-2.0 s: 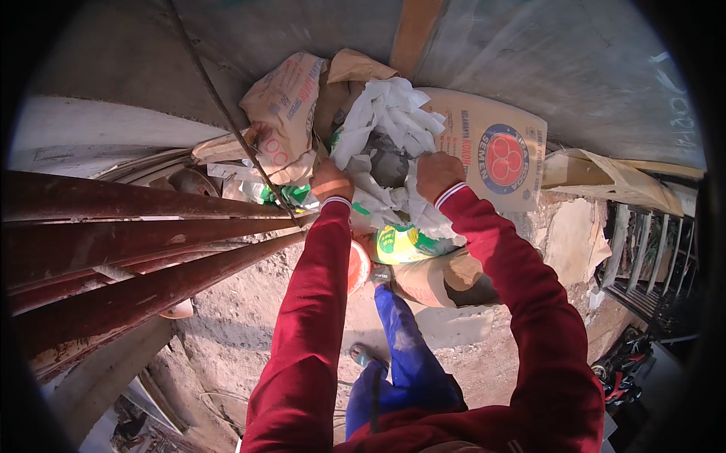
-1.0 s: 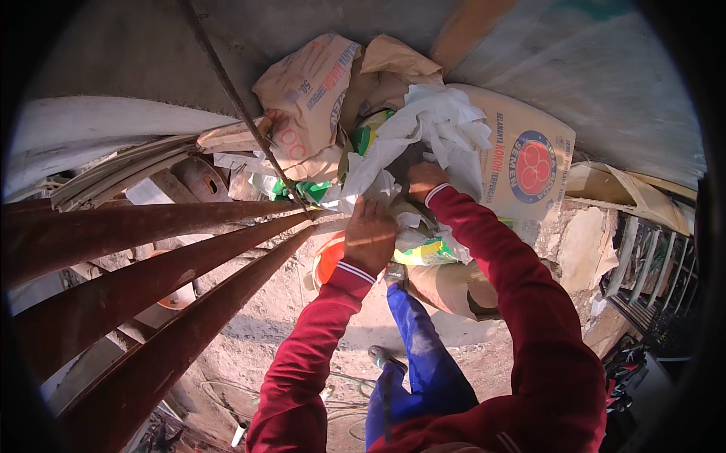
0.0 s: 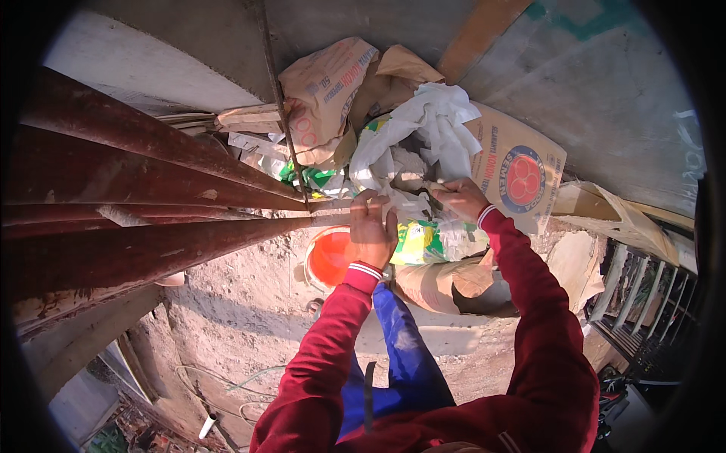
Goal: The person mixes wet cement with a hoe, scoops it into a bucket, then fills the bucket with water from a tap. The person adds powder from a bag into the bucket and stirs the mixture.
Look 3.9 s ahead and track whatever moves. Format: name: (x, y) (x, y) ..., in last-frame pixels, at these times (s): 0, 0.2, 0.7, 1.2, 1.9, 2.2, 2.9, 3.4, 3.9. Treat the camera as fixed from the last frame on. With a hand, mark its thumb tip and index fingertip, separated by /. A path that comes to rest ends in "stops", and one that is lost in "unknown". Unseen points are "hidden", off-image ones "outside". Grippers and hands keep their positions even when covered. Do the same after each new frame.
metal trowel with wooden handle: (413, 182) (429, 177) (445, 223) (350, 269) (350, 253) (362, 253) (444, 161) hidden hidden
large green and yellow powder bag with torn white top: (408, 149) (401, 167) stops
left hand: (390, 214)/(385, 203) (372, 266)/(364, 256) (340, 371)/(321, 367) (341, 376)/(320, 375) (342, 380)/(324, 380) (339, 376)/(320, 374) (344, 366)/(324, 367) (350, 365)/(330, 368) (342, 363)/(320, 364)
right hand: (435, 193)/(436, 198) (460, 199)/(460, 203) (483, 262)/(480, 256) (372, 283)/(375, 279) (367, 264)/(369, 254) (374, 263)/(367, 249) (470, 192)/(479, 175) (445, 162)/(449, 157) (465, 185)/(469, 183)

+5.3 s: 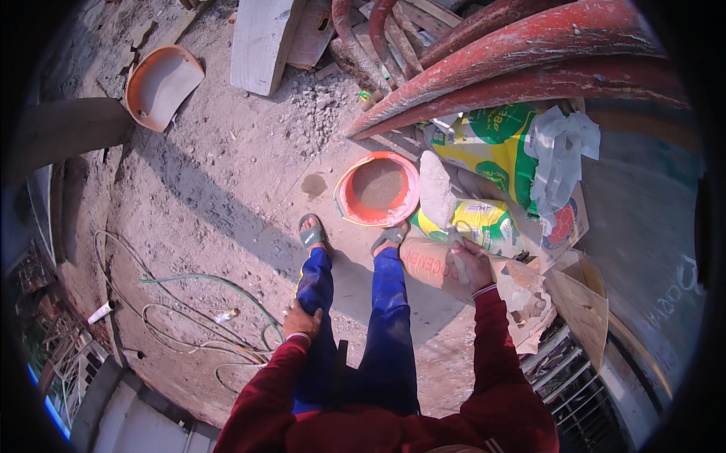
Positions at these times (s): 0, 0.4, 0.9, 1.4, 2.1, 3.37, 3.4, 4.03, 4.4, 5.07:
metal trowel with wooden handle: (439, 202) (396, 201) (403, 195) (513, 204) hidden (555, 189) (559, 194) (537, 226) (398, 208) (400, 191)
left hand: (320, 312)/(294, 301) (321, 321)/(293, 310) (320, 320)/(293, 311) (325, 307)/(298, 298) (340, 312)/(313, 307) (339, 310)/(310, 302) (339, 309)/(309, 300) (315, 305)/(288, 291) (318, 319)/(292, 308) (323, 320)/(300, 316)
right hand: (456, 243)/(450, 240) (401, 217)/(401, 217) (407, 216)/(412, 205) (514, 263)/(525, 246) (543, 172)/(545, 167) (556, 186)/(549, 186) (561, 190)/(555, 191) (540, 266)/(534, 263) (415, 234)/(415, 236) (407, 211)/(411, 207)

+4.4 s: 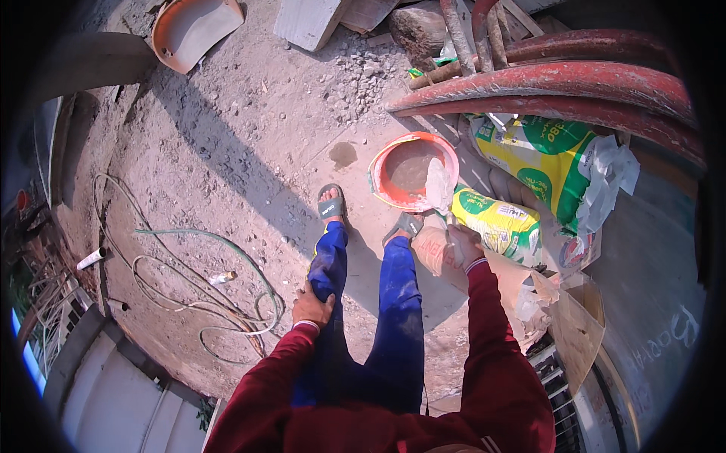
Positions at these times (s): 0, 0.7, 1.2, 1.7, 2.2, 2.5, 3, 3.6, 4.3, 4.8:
metal trowel with wooden handle: (439, 195) (437, 178) (480, 177) (570, 202) (607, 219) hidden hidden hidden hidden (584, 227)
left hand: (333, 297)/(304, 281) (337, 299)/(311, 290) (341, 289)/(316, 281) (358, 286)/(324, 273) (364, 297)/(331, 275) (374, 302)/(341, 285) (390, 303)/(358, 293) (392, 295)/(358, 286) (392, 296)/(359, 286) (385, 295)/(354, 287)
right hand: (452, 225)/(450, 228) (441, 200)/(445, 196) (474, 217)/(481, 206) (555, 256)/(558, 251) (609, 247)/(618, 237) (586, 174)/(588, 173) (572, 190)/(574, 192) (568, 208)/(566, 211) (569, 200)/(564, 202) (593, 215)/(588, 217)

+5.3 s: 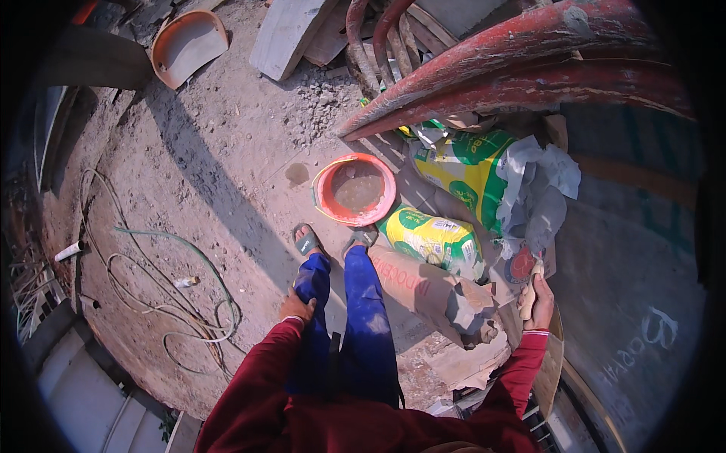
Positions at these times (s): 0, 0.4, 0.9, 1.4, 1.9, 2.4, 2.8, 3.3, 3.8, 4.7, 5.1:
metal trowel with wooden handle: (542, 236) (460, 232) (373, 197) (369, 200) (414, 195) (527, 214) (512, 221) (491, 231) (504, 188) (486, 191) (493, 199)
right hand: (538, 274)/(530, 272) (465, 280)/(462, 274) (381, 219)/(383, 219) (381, 214)/(384, 204) (433, 240)/(437, 221) (530, 230)/(536, 215) (511, 211)/(510, 200) (491, 239)/(496, 224) (511, 197)/(513, 194) (471, 199)/(473, 198) (490, 207)/(487, 202)

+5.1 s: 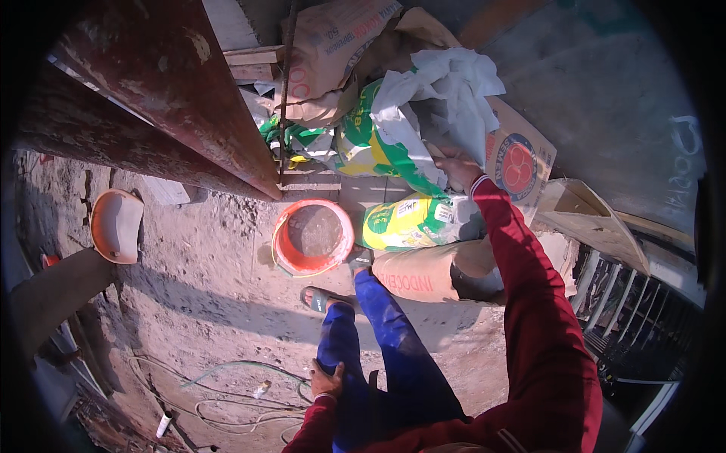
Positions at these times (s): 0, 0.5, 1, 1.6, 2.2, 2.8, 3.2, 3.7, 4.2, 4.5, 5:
metal trowel with wooden handle: (433, 147) (481, 151) (373, 222) (334, 226) (326, 232) (504, 154) hidden hidden hidden hidden (478, 163)
left hand: (344, 365)/(311, 360) (345, 365)/(314, 360) (347, 370)/(318, 366) (358, 376)/(332, 375) (359, 374)/(333, 374) (349, 363)/(322, 361) (350, 361)/(322, 360) (352, 361)/(324, 362) (348, 358)/(319, 359) stops
right hand: (435, 159)/(431, 154) (504, 202)/(502, 198) (413, 270)/(411, 250) (356, 233)/(357, 225) (353, 225)/(344, 219) (532, 221)/(537, 190) (465, 135)/(460, 125) (457, 130)/(454, 125) (455, 145)/(451, 143) (455, 147)/(449, 146) (478, 174)/(475, 173)

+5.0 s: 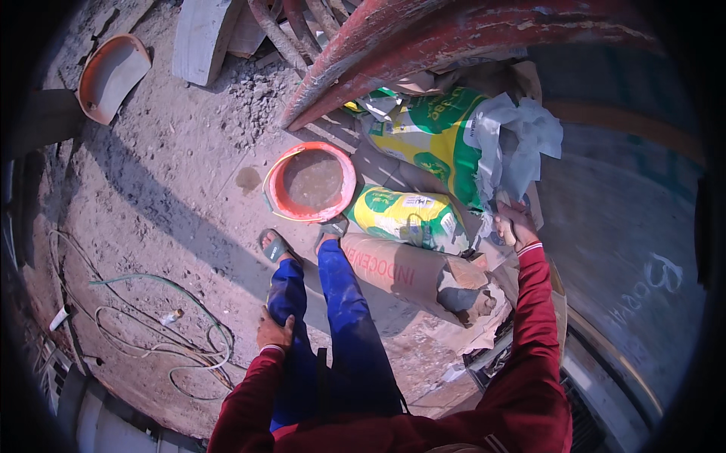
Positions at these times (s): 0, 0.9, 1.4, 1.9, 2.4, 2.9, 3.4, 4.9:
metal trowel with wooden handle: (504, 197) (489, 215) (330, 193) (335, 202) (537, 179) hidden hidden (504, 200)
right hand: (500, 205)/(496, 203) (494, 269)/(491, 258) (339, 210)/(343, 214) (359, 227)/(361, 229) (540, 226)/(552, 209) (479, 140)/(481, 137) (488, 157)/(490, 154) (510, 237)/(508, 241)

